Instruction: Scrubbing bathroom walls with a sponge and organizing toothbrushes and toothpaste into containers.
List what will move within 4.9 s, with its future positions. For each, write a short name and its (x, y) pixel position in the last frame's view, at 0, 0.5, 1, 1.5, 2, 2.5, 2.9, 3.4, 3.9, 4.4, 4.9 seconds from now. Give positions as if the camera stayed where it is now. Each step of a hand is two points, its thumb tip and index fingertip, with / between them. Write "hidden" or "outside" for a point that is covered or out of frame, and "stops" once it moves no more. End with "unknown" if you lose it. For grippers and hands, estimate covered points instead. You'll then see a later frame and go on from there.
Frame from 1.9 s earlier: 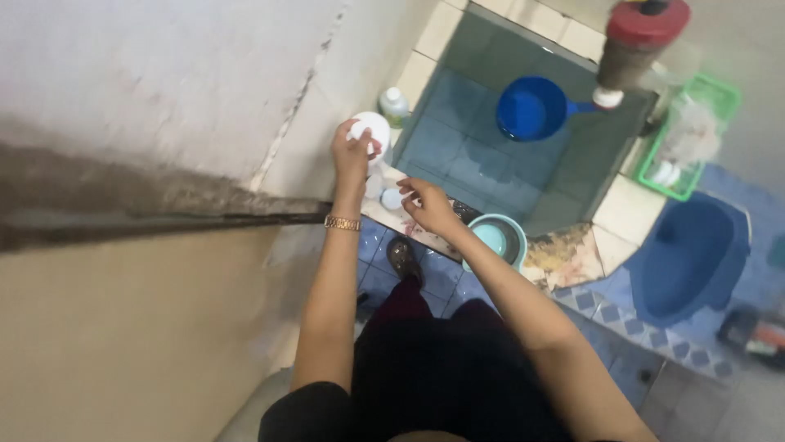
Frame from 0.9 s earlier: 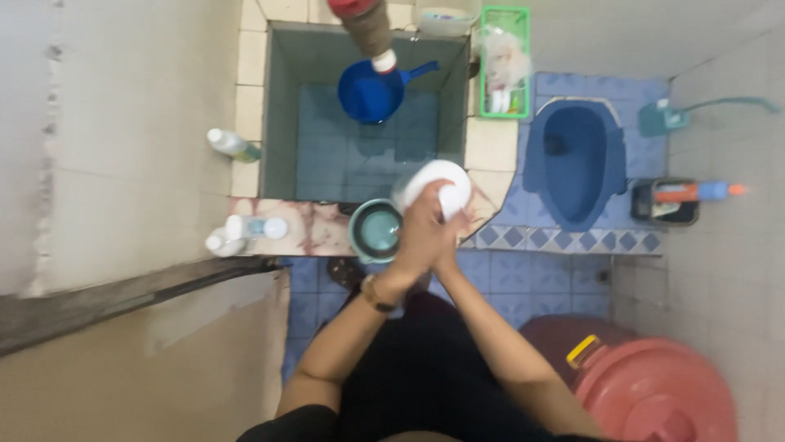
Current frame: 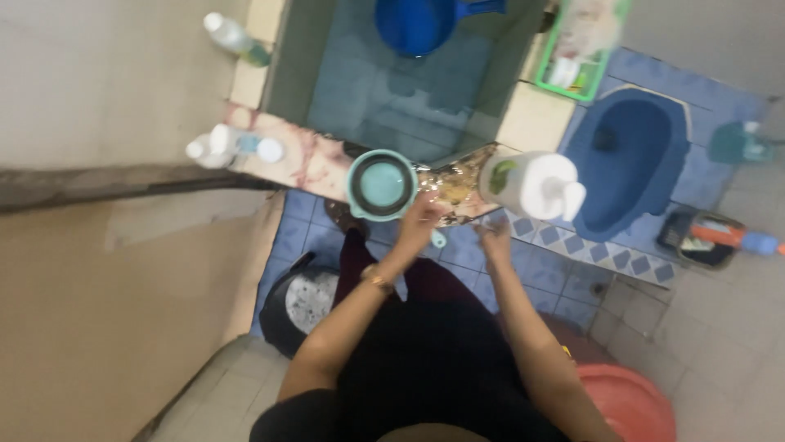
light teal water dipper: (381, 185) (383, 152) (438, 84) stops
small white pump bottle: (206, 151) (206, 151) (198, 146) (221, 147) (363, 190) (443, 197) (437, 190) stops
pair of white and blue toiletry containers: (244, 144) (244, 144) (244, 144) (245, 142) (384, 193) (468, 190) (468, 193) (461, 185) stops
green-labelled bottle with white cap: (237, 39) (237, 39) (237, 39) (237, 39) (237, 39) (237, 39) (237, 39) (237, 29) (264, 90) (386, 179) (403, 183)
left hand: (440, 214)/(440, 191) (256, 193)/(234, 180) (201, 156)/(170, 131) (224, 146)/(197, 118) (359, 196)/(359, 166) (443, 208)/(446, 174) (373, 162)/(369, 123) (202, 21)/outside (230, 72)/(238, 71) (325, 197)/(342, 179) (280, 173)/(288, 152)
right hand: (474, 227)/(503, 217) (385, 192)/(397, 180) (239, 162)/(241, 124) (252, 154)/(244, 124) (379, 195)/(383, 169) (448, 196)/(468, 182) (459, 211)/(484, 206) (282, 133)/(287, 124) (252, 95)/(246, 59) (358, 174)/(384, 168) (330, 183)/(350, 180)

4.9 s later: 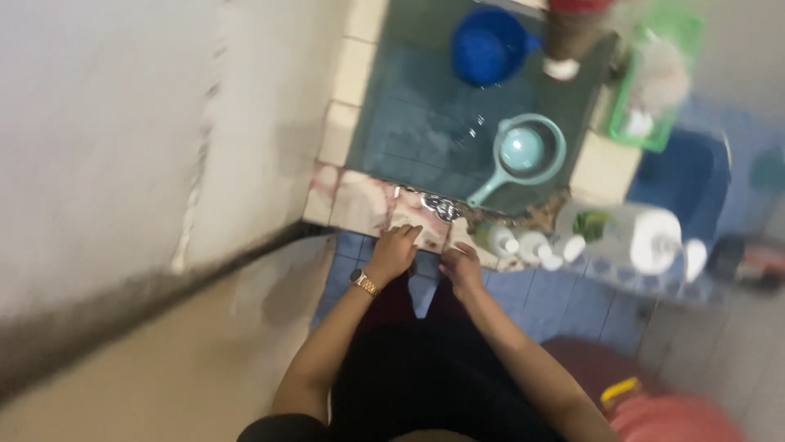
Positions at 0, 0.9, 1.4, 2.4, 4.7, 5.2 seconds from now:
black scrub brush with pale bristles: (352, 301) (352, 301) (352, 301) (329, 378) outside outside
left hand: (415, 249)/(420, 228) outside (372, 388)/(365, 382) outside/(343, 433) unknown
right hand: (447, 251)/(459, 244) (410, 400)/(400, 398) (353, 308)/(353, 311) (325, 384)/(323, 361) outside outside

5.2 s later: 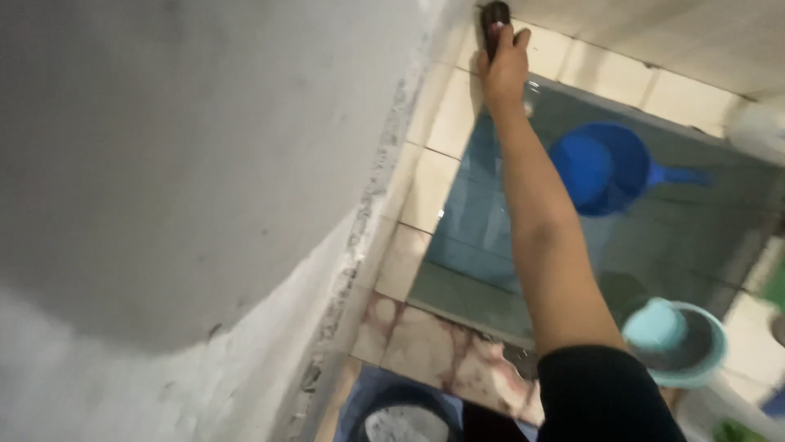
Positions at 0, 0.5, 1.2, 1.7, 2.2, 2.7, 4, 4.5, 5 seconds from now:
black scrub brush with pale bristles: (495, 26) (455, 148) outside (427, 430) (385, 412) (360, 414) (450, 255) (491, 35) (438, 205)
right hand: (487, 52)/(502, 27) (451, 165)/(458, 141) outside (425, 433)/(426, 410) (393, 414)/(385, 400) (370, 418)/(359, 403) (452, 253)/(457, 236) (485, 45)/(495, 18) (430, 212)/(436, 192)

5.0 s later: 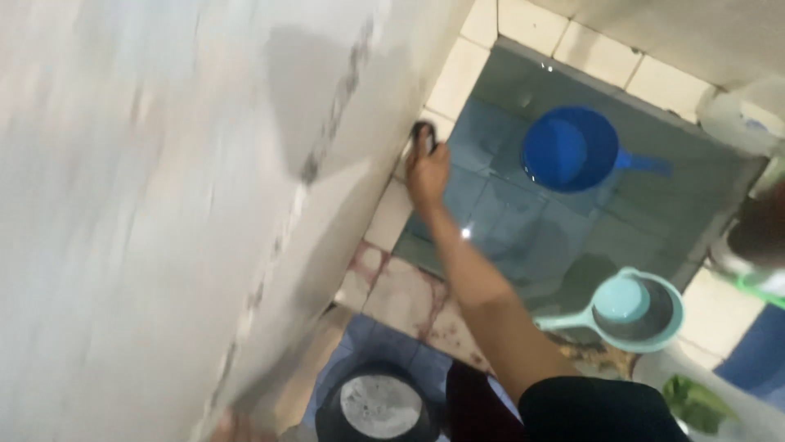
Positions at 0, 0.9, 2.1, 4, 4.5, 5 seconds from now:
black scrub brush with pale bristles: (423, 139) (355, 378) (329, 378) outside (487, 1) (399, 194)
left hand: (264, 423)/(257, 418) outside outside unknown
right hand: (416, 149)/(423, 128) (362, 393)/(352, 375) (331, 381)/(329, 362) outside (484, 8)/outside (398, 199)/(405, 183)

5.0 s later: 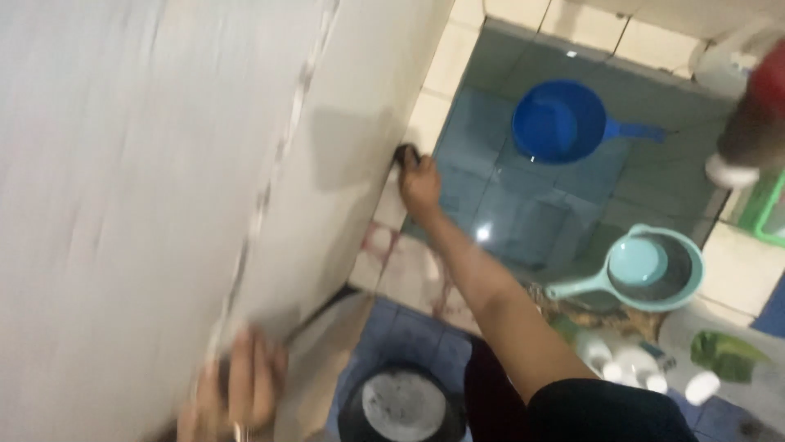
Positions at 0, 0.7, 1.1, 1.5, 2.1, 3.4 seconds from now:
black scrub brush with pale bristles: (406, 158) (386, 349) (387, 302) (442, 294) (359, 291) (351, 322)
left hand: (279, 351)/(254, 334) (243, 379)/(245, 369) (236, 379)/(241, 380) (238, 374)/(243, 372) (244, 392)/(247, 387) (242, 365)/(243, 364)
right hand: (405, 164)/(411, 147) (381, 352)/(390, 347) (382, 309)/(381, 293) (429, 300)/(443, 284) (361, 299)/(354, 283) (355, 328)/(346, 309)

